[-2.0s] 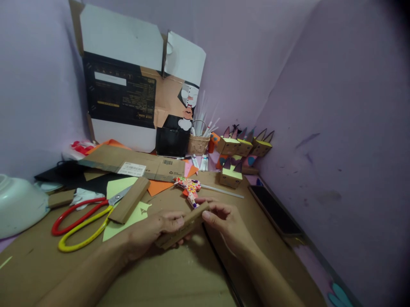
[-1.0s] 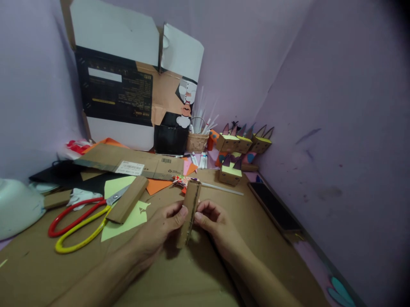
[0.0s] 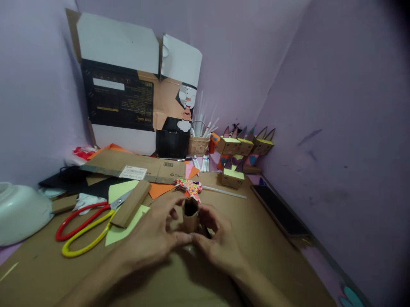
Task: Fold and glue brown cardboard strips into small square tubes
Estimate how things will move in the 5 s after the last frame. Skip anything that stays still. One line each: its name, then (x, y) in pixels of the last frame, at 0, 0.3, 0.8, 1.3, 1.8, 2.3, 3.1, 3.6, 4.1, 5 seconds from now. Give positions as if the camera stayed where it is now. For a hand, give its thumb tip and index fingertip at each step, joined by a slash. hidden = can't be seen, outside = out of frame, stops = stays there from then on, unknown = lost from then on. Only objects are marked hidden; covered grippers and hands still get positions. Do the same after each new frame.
brown cardboard tube: (190, 217) (192, 219) (196, 213) (197, 216) (195, 222) (199, 219) (192, 220) (195, 216) (194, 225) (198, 216)
brown cardboard tube: (131, 203) (137, 195) (182, 209) (182, 210) (176, 224) (179, 227) (174, 215) (177, 214) (174, 214) (166, 213)
left hand: (190, 228)/(188, 200) (145, 200)/(133, 198) (186, 223)/(188, 201) (185, 232)/(189, 215) (191, 228)/(189, 230) (191, 217)/(189, 221) (181, 238)/(185, 216) (178, 235)/(186, 213) unknown
right hand: (190, 236)/(191, 209) (188, 233)/(190, 205) (191, 231)/(191, 205) (190, 233)/(191, 207) (194, 225)/(188, 217) (198, 215)/(193, 214) (189, 240)/(189, 214) (189, 237)/(186, 218) (187, 239)/(184, 215) (190, 233)/(188, 218)

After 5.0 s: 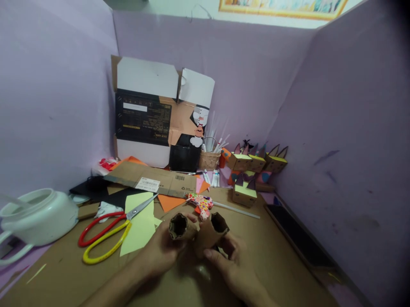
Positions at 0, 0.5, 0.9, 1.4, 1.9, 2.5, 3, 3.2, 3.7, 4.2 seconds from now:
brown cardboard tube: (210, 234) (211, 230) (209, 234) (210, 240) (218, 271) (211, 237) (209, 227) (207, 229) (211, 231) (222, 220)
brown cardboard tube: (182, 228) (191, 229) (191, 224) (178, 211) (179, 209) (183, 220) (191, 228) (191, 225) (194, 229) (183, 220)
left hand: (195, 240)/(199, 224) (172, 235)/(193, 217) (169, 235)/(190, 210) (186, 225)/(185, 208) (185, 225)/(182, 208) (190, 229)/(187, 212) (194, 243)/(200, 223) (196, 250)/(202, 224) (192, 254)/(204, 230) (192, 237)/(192, 218)
right hand: (203, 251)/(201, 235) (209, 246)/(205, 226) (209, 245)/(204, 226) (202, 256)/(205, 238) (200, 269)/(204, 253) (215, 221)/(203, 229) (210, 231)/(203, 224) (204, 247)/(202, 227) (201, 251)/(200, 232) (210, 234)/(212, 216)

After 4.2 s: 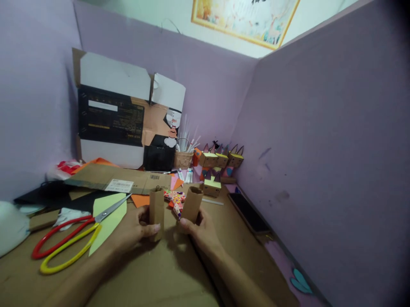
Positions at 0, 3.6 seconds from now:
brown cardboard tube: (191, 207) (205, 208)
right hand: (181, 220)/(183, 206) (204, 209)/(204, 198)

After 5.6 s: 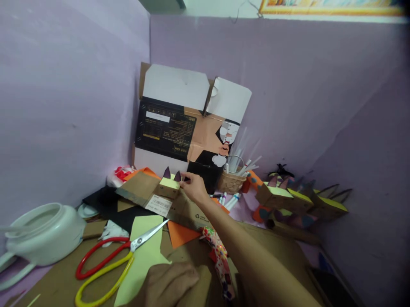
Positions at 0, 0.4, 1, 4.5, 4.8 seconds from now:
brown cardboard tube: hidden hidden (249, 196) (256, 204) (256, 204)
black pen: (205, 193) (205, 193) (205, 193) hidden (231, 168)
right hand: (182, 181)/(180, 174) (280, 228)/(281, 216) (267, 216)/(275, 203) outside (317, 249)/(305, 241)

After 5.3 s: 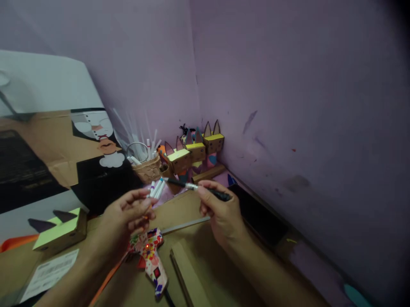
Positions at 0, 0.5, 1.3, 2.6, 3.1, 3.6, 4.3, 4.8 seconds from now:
black pen: (197, 188) (210, 179) (201, 177) (197, 182) stops
left hand: (154, 200)/(150, 192) (170, 175)/(166, 169) (172, 175)/(168, 181) stops
right hand: (198, 187)/(200, 186) (203, 175)/(204, 177) (196, 172)/(193, 175) (200, 178)/(196, 182) stops

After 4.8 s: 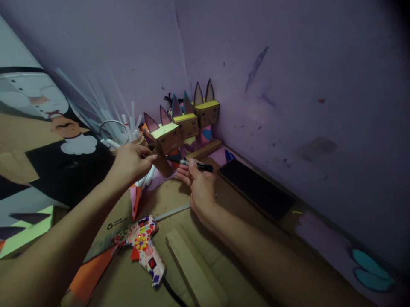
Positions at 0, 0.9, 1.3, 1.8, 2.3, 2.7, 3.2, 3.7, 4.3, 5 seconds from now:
brown cardboard tube: (194, 266) (194, 266) (194, 266) (194, 266) (194, 266) (194, 266) (194, 266) (194, 266) (186, 260) outside
brown cardboard tube: (161, 162) (161, 162) (161, 163) (161, 162) (143, 162) (114, 231) hidden (149, 301) (183, 241) (146, 220)
black pen: (190, 163) (190, 162) (189, 163) (190, 162) (178, 172) (169, 192) (156, 201) stops
left hand: (158, 157)/(153, 164) (157, 156)/(152, 165) (157, 157)/(152, 166) (157, 158)/(152, 166) (138, 162)/(136, 164) (83, 237)/(93, 237) unknown
right hand: (190, 159)/(188, 161) (190, 159)/(188, 160) (189, 158)/(188, 160) (191, 158)/(189, 161) (174, 173)/(171, 168) (184, 198)/(161, 186) unknown

